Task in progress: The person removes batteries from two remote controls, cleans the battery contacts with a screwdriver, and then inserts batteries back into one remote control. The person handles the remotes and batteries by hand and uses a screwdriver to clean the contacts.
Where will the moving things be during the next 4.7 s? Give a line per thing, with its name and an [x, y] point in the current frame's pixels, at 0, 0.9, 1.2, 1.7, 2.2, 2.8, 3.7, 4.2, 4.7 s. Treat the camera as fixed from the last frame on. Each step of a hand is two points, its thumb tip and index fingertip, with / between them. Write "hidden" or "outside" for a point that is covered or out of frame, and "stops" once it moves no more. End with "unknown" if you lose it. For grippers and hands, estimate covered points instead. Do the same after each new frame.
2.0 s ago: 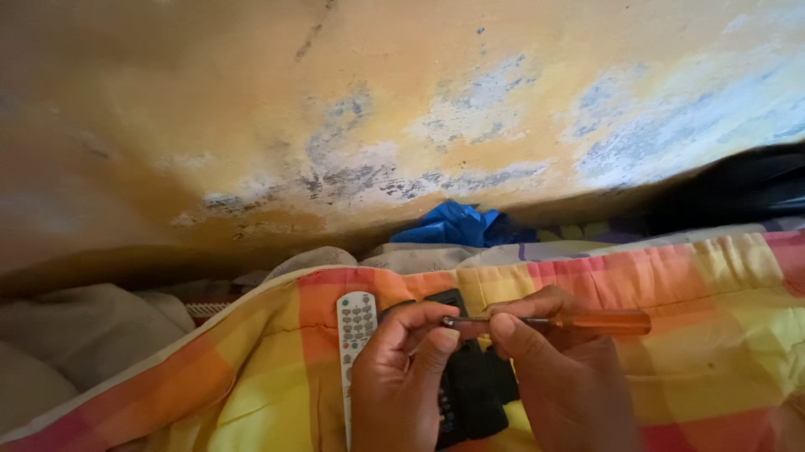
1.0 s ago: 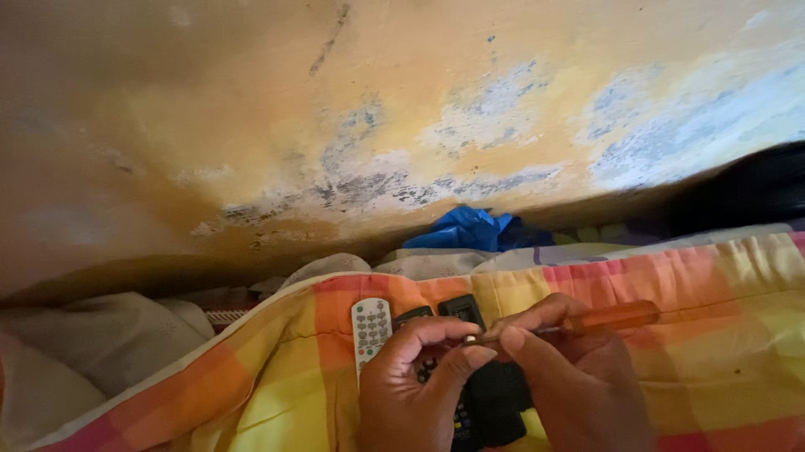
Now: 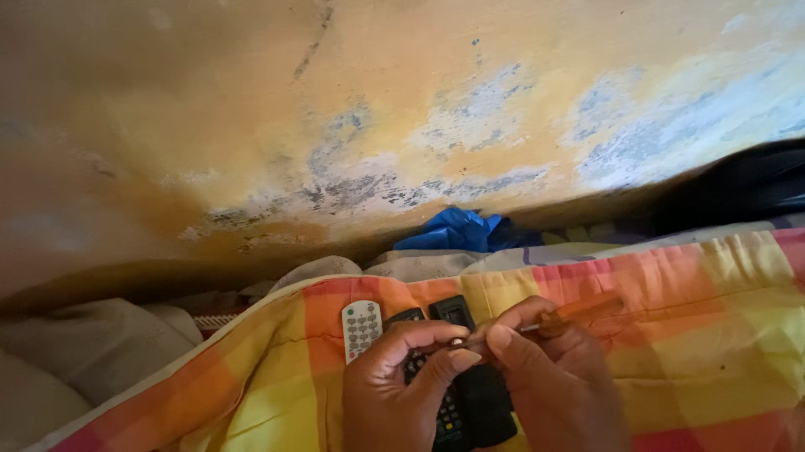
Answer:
orange-handled screwdriver: [547, 324] [551, 319] [551, 321] [555, 318] [552, 318] [552, 307] [488, 333] [493, 338] [512, 343]
green battery: [458, 343] [463, 348] [459, 345] [464, 351] [461, 346] [440, 331] [461, 339] [466, 346] [473, 348]
left hand: [466, 355]/[455, 335] [469, 356]/[461, 339] [467, 356]/[455, 336] [472, 358]/[460, 338] [469, 355]/[460, 339] [412, 319]/[416, 302] [465, 355]/[464, 329] [469, 356]/[468, 341] [480, 357]/[479, 336]
right hand: [504, 329]/[497, 331] [522, 326]/[518, 322] [517, 326]/[510, 325] [518, 328]/[511, 327] [514, 327]/[506, 329] [513, 323]/[509, 326] [497, 345]/[491, 329] [507, 349]/[500, 345] [531, 357]/[530, 344]

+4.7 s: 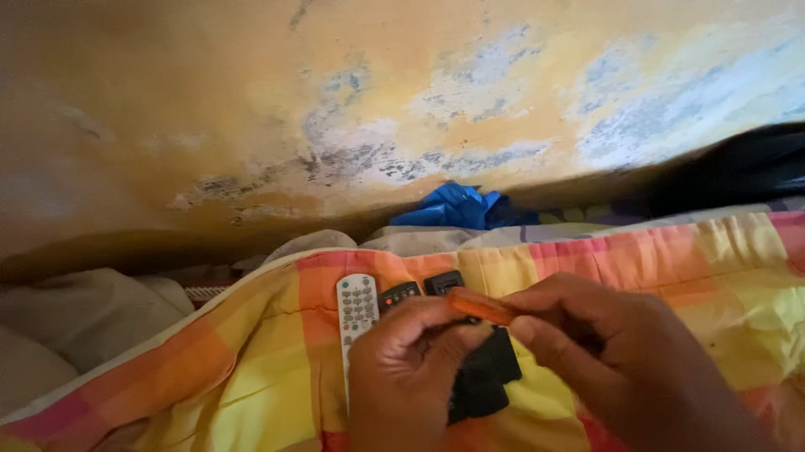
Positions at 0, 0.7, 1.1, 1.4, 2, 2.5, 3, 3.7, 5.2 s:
orange-handled screwdriver: [509, 318] [507, 326] [533, 326] [520, 325] [523, 298] [500, 311] [502, 310] [505, 316] [529, 294]
green battery: [470, 321] [476, 325] [479, 328] [473, 326] [461, 323] [450, 313] [468, 316] hidden [479, 316]
left hand: [477, 330]/[476, 310] [485, 341]/[483, 319] [484, 340]/[482, 317] [485, 341]/[483, 318] [448, 307]/[447, 268] [440, 312]/[448, 282] [455, 323]/[460, 299] [458, 322]/[460, 297] [471, 324]/[460, 314]
right hand: [529, 331]/[527, 318] [518, 330]/[511, 312] [530, 333]/[530, 318] [528, 333]/[518, 312] [536, 308]/[517, 287] [509, 324]/[499, 306] [513, 324]/[506, 304] [519, 332]/[508, 310] [517, 317]/[505, 299]

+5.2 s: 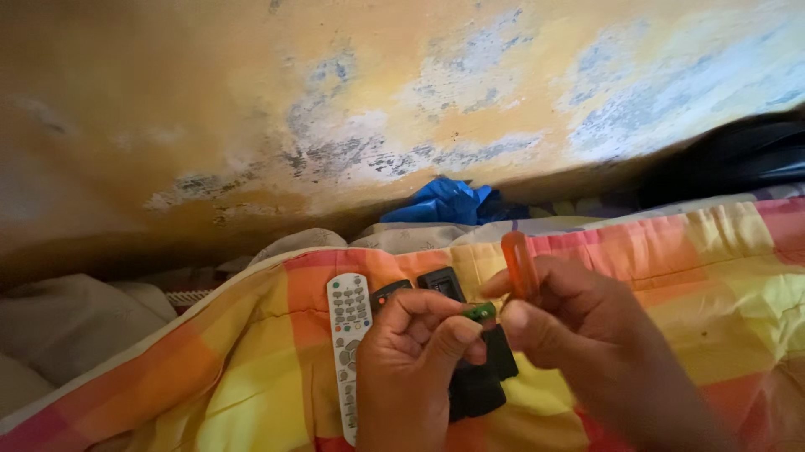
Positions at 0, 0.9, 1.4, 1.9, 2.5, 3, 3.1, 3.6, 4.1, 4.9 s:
orange-handled screwdriver: [526, 289] [548, 295] [519, 290] [520, 290] [512, 290] [531, 286] [537, 288] [535, 293] [538, 292] [516, 309]
green battery: [477, 313] [491, 333] [485, 320] [473, 317] [467, 314] [478, 313] [484, 315] [488, 332] [507, 312] hidden
left hand: [469, 321]/[456, 311] [488, 334]/[474, 326] [467, 323]/[482, 306] [444, 306]/[470, 307] [437, 305]/[459, 302] [457, 311]/[463, 316] [468, 321]/[468, 316] [483, 321]/[469, 303] [476, 335]/[495, 306] [508, 399]/[485, 323]
right hand: [514, 313]/[502, 295] [504, 304]/[509, 326] [503, 298]/[481, 308] [497, 293]/[482, 307] [488, 295]/[475, 309] [502, 294]/[496, 307] [513, 294]/[506, 305] [513, 338]/[498, 309] [510, 319]/[505, 301] [499, 314]/[526, 314]

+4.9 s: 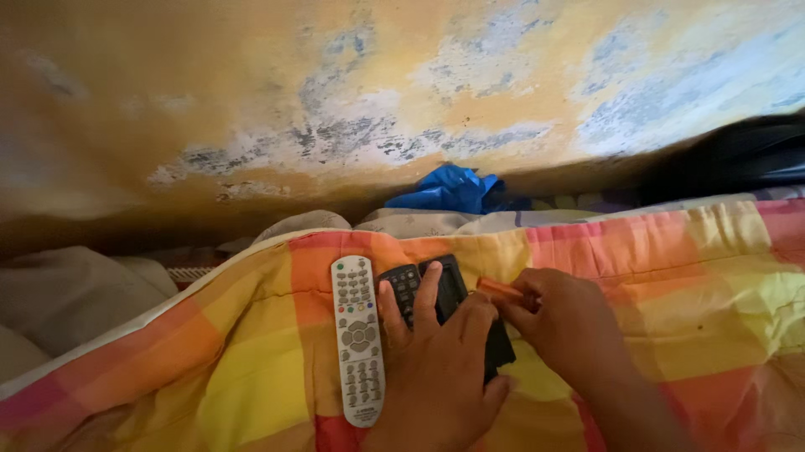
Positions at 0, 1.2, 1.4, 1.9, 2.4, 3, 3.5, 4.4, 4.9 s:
orange-handled screwdriver: [518, 298] [550, 284] [548, 286] [541, 282] [536, 282] [527, 304] [570, 281] [529, 285] [534, 289]
green battery: hidden [501, 309] [500, 310] [506, 329] [513, 349] [527, 369] [534, 373] [547, 373] [547, 373]
green battery: hidden [543, 329] [543, 329] hidden hidden hidden [541, 300] [502, 302] hidden
left hand: [509, 385]/[489, 310] [507, 323]/[495, 295] [497, 320]/[495, 300] [494, 338]/[497, 318] [504, 353]/[508, 346] [518, 374]/[517, 370] [519, 378]/[524, 371] [519, 331]/[494, 308] [495, 329]/[491, 313]
right hand: [501, 302]/[528, 303] [526, 298]/[524, 306] [524, 298]/[521, 299] [522, 290]/[538, 279] [521, 294]/[538, 289] [506, 302]/[528, 297] [549, 294]/[558, 286] [508, 293]/[514, 288] [528, 292]/[539, 285]

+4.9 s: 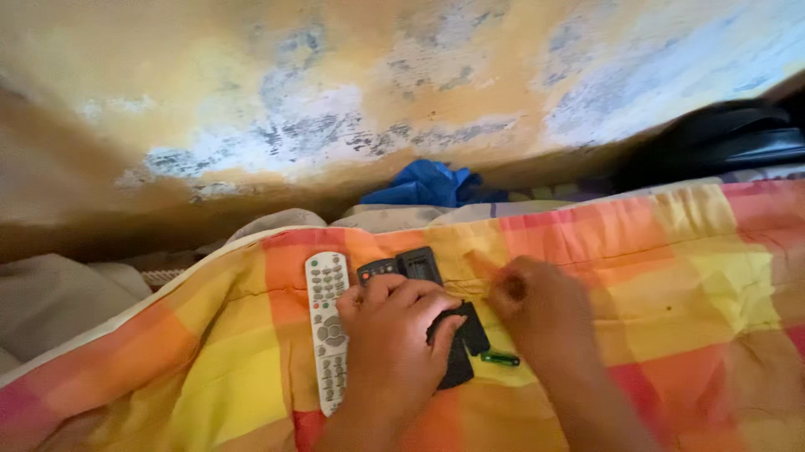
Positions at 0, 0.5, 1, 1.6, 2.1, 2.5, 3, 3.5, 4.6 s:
orange-handled screwdriver: [501, 281] [494, 288] [505, 284] [500, 271] [555, 237] [546, 282] [533, 350] [597, 275] [590, 257]
green battery: hidden hidden hidden [466, 283] [509, 244] [531, 288] [505, 318] [561, 280] [562, 268]
black remote with open battery compartment: [439, 324] [439, 324] [439, 324] [449, 325] [453, 288] [440, 271] [422, 279] [464, 293] [438, 290]
left hand: [458, 321]/[454, 305] [455, 330]/[423, 255] [452, 330]/[403, 248] [471, 345]/[411, 255] [480, 306]/[447, 230] [473, 310]/[435, 214] [454, 326]/[419, 219] [471, 350]/[469, 248] [368, 278]/[439, 220]
right hand: [495, 284]/[505, 278] [485, 302]/[500, 298] [489, 293]/[511, 296] [476, 266]/[484, 289] [538, 239]/[521, 250] [504, 295]/[489, 281] [463, 318]/[467, 275] [509, 281]/[533, 223] [522, 257]/[527, 253]

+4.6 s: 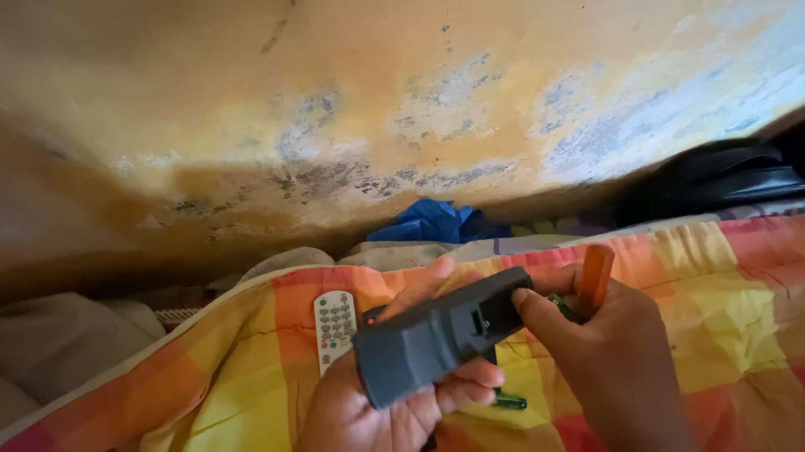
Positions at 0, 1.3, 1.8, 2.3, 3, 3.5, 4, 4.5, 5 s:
orange-handled screwdriver: [589, 299] [582, 307] [616, 272] [687, 275] [599, 287] [564, 306] [541, 325] [549, 315] [539, 330]
green battery: [562, 309] [559, 316] [583, 287] [649, 274] [544, 325] [507, 342] [490, 360] [499, 358] [492, 372]
black remote with open battery compartment: [443, 336] [430, 329] [431, 343] [438, 338] [421, 325] [417, 349] [422, 359] [415, 359] [421, 363]
left hand: [378, 326]/[443, 266] [427, 371]/[429, 296] [367, 358]/[415, 299] [465, 368]/[450, 301] [411, 337]/[421, 278] [364, 298]/[421, 285] [379, 303]/[423, 314] [376, 299]/[433, 322] [386, 303]/[446, 333]
right hand: [524, 299]/[529, 294] [518, 299]/[526, 288] [599, 258]/[581, 286] [724, 244]/[671, 249] [564, 297]/[555, 280] [523, 319]/[524, 310] [496, 339]/[499, 331] [508, 325]/[508, 321] [498, 342]/[497, 336]

